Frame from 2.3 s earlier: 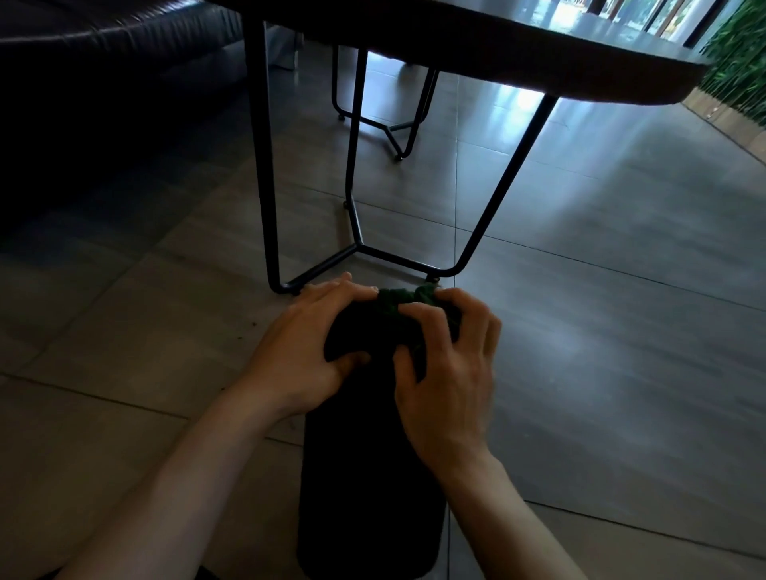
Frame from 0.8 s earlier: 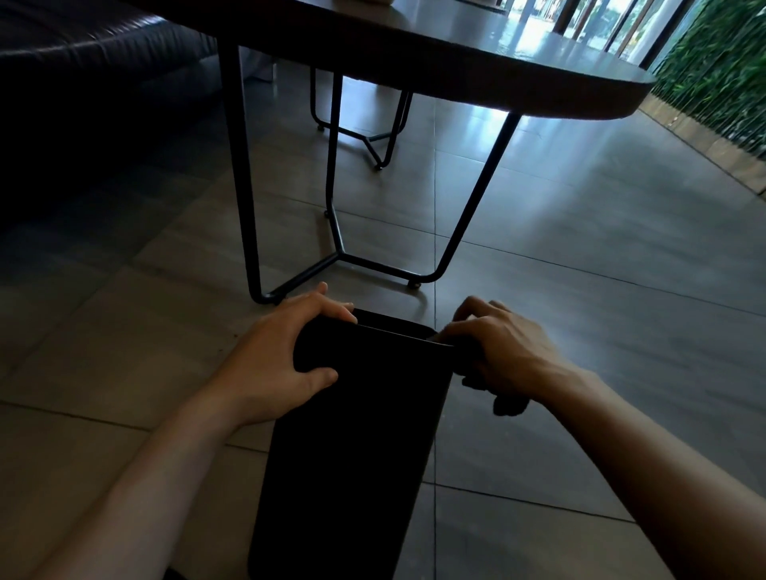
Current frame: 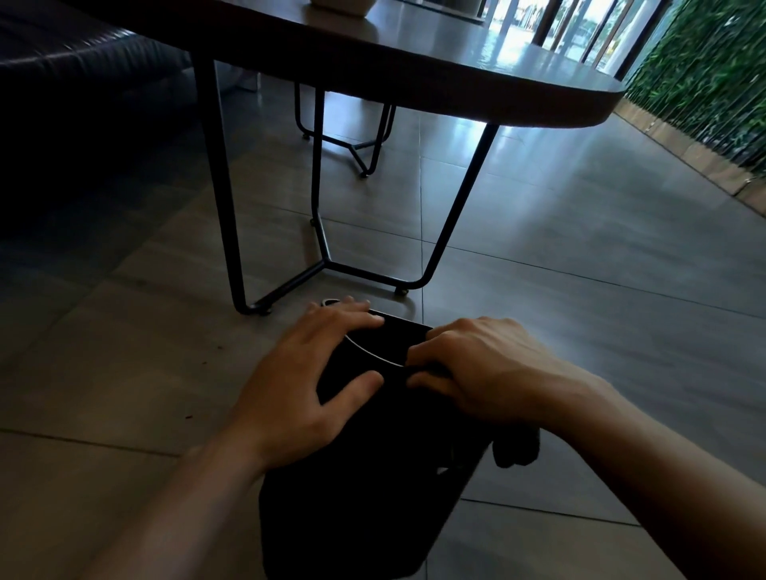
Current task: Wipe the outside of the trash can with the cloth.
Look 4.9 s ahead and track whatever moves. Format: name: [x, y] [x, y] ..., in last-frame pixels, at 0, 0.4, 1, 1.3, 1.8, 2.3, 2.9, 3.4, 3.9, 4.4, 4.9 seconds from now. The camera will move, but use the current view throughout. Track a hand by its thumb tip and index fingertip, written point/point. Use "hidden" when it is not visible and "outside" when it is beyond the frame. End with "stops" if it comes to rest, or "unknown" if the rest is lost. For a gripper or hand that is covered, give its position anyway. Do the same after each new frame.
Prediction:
black trash can: [365, 460] [380, 473] [360, 473] [357, 487] [355, 487] [357, 487] [358, 480] [358, 481] [364, 484] [369, 477] [375, 476]
green cloth: [503, 433] [457, 395] [438, 374] [405, 413] [399, 484] [381, 560] [375, 529] [428, 389] [421, 416] [400, 488] [373, 525]
left hand: [379, 373]/[382, 316] [392, 407]/[389, 314] [340, 414]/[343, 360] [341, 415]/[342, 361] [336, 413]/[337, 361] [338, 413]/[337, 360] [341, 412]/[339, 359] [340, 413]/[344, 361] [342, 413]/[346, 362] [345, 414]/[348, 362] [349, 414]/[354, 361]
right hand: [401, 371]/[398, 365] [378, 356]/[374, 349] [434, 368]/[453, 356] [383, 445]/[394, 408] [378, 531]/[353, 515] outside outside/[311, 572] [402, 419]/[405, 374] [405, 447]/[410, 400] [380, 532]/[349, 512] [352, 579]/[320, 567]

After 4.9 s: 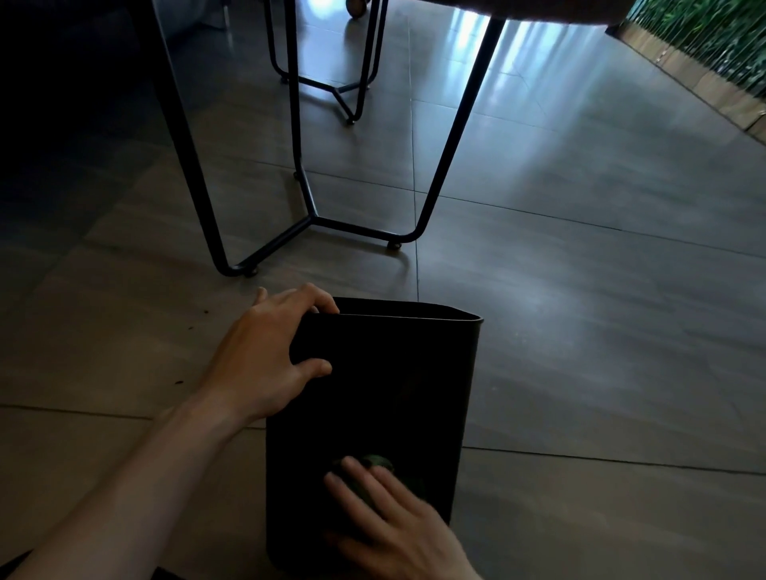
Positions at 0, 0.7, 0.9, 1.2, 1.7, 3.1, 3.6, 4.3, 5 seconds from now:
black trash can: [365, 433] [362, 441] [365, 441] [370, 439] [372, 438] [364, 442] [369, 437] [371, 442] [371, 452]
green cloth: [369, 478] [415, 386] [423, 356] [393, 450] [400, 464] [423, 333] [394, 451] [467, 370] [580, 381]
left hand: [335, 372]/[337, 315] [337, 375]/[341, 319] [336, 376]/[339, 321] [339, 377]/[344, 319] [336, 378]/[339, 320] [333, 371]/[338, 315] [338, 372]/[346, 317] [342, 373]/[352, 320] [345, 377]/[352, 324]
right hand: [349, 529]/[317, 520] [400, 426]/[380, 392] [401, 399]/[390, 356] [375, 502]/[348, 495] [390, 511]/[361, 510] [404, 366]/[411, 323] [358, 500]/[343, 475] [443, 408]/[426, 378] [572, 346]/[576, 351]

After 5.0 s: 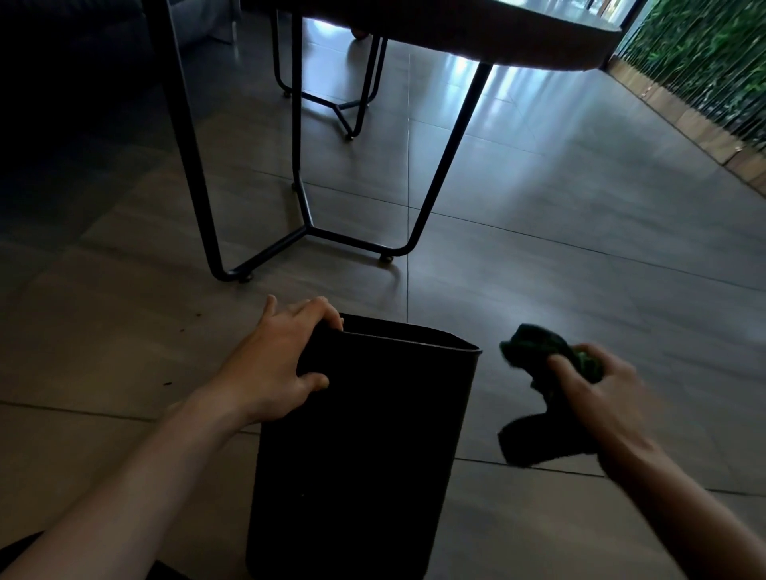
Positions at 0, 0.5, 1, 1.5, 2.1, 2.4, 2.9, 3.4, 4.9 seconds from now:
black trash can: [353, 452] [330, 456] [347, 455] [327, 449] [325, 432] [330, 446] stops
green cloth: [551, 392] [496, 415] [490, 421] [438, 355] [381, 466] [400, 325] [384, 357] [366, 395] [383, 385]
left hand: [332, 381]/[340, 331] [266, 407]/[280, 363] [293, 353]/[306, 313] [345, 376]/[356, 295] [331, 364]/[343, 290] [335, 362]/[350, 290] [329, 358]/[341, 287] [325, 354]/[336, 283] [326, 360]/[333, 290]
right hand: [544, 359]/[548, 364] [474, 401]/[450, 384] [454, 394]/[448, 378] [402, 313]/[394, 294] [315, 515]/[310, 469] [385, 354]/[393, 314] [377, 386]/[383, 348] [346, 431]/[345, 395] [381, 446]/[364, 397]

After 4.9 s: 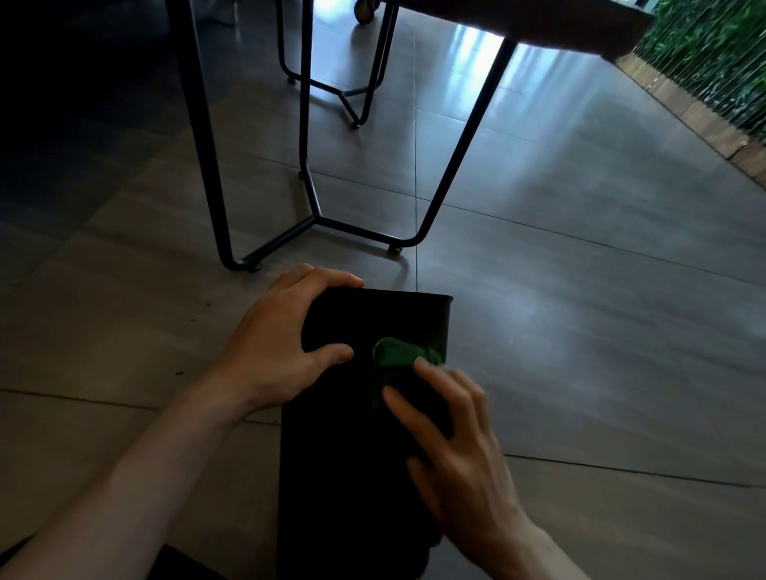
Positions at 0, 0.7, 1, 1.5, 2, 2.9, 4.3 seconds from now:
black trash can: [357, 433] [369, 431] [374, 417] [376, 416] [376, 409] [379, 400] [374, 410]
green cloth: [409, 377] [384, 511] [432, 333] [415, 371] [400, 397] [447, 315] [516, 392]
left hand: [353, 351]/[361, 280] [358, 358]/[371, 288] [359, 355]/[378, 284] [358, 349]/[380, 280] [358, 341]/[377, 275] [354, 334]/[371, 269] [352, 342]/[368, 277]
right hand: [407, 438]/[391, 388] [380, 547]/[337, 541] [430, 368]/[421, 337] [425, 396]/[405, 378] [408, 428]/[382, 416] [446, 322]/[444, 302] [514, 389]/[513, 346]

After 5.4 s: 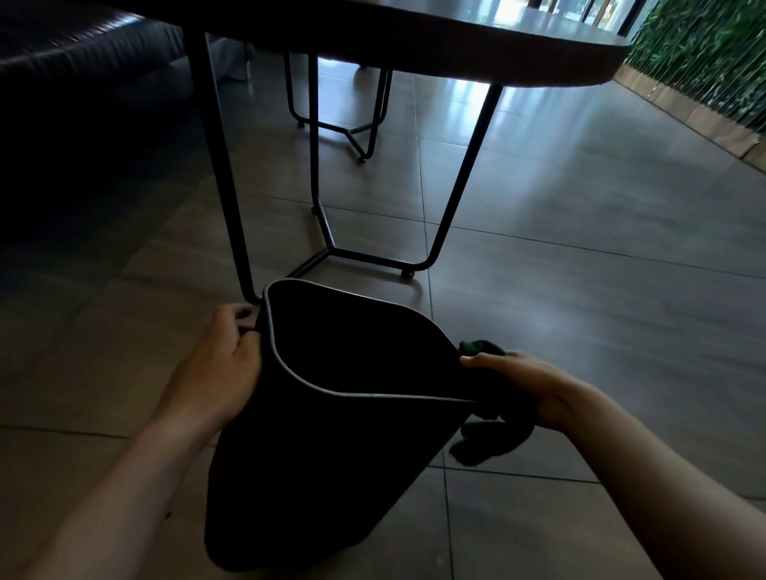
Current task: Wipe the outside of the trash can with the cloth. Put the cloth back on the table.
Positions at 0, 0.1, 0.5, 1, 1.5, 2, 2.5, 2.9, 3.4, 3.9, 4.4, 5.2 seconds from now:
black trash can: [335, 419] [331, 415] [378, 381] [395, 376] [440, 368] stops
green cloth: [493, 401] [493, 408] [519, 390] [533, 402] [585, 357] [564, 319] [561, 363] hidden hidden outside outside outside
left hand: [256, 322]/[267, 309] [247, 311]/[264, 325] [285, 316]/[316, 349] [299, 325]/[321, 334] [390, 297]/[372, 261] [505, 356]/[510, 320] [578, 401]/[564, 309] unknown
right hand: [462, 365]/[464, 372] [458, 370]/[462, 377] [487, 354]/[493, 355] [504, 364]/[504, 364] [576, 306]/[549, 315] [589, 289]/[562, 266] [545, 400]/[529, 340] unknown

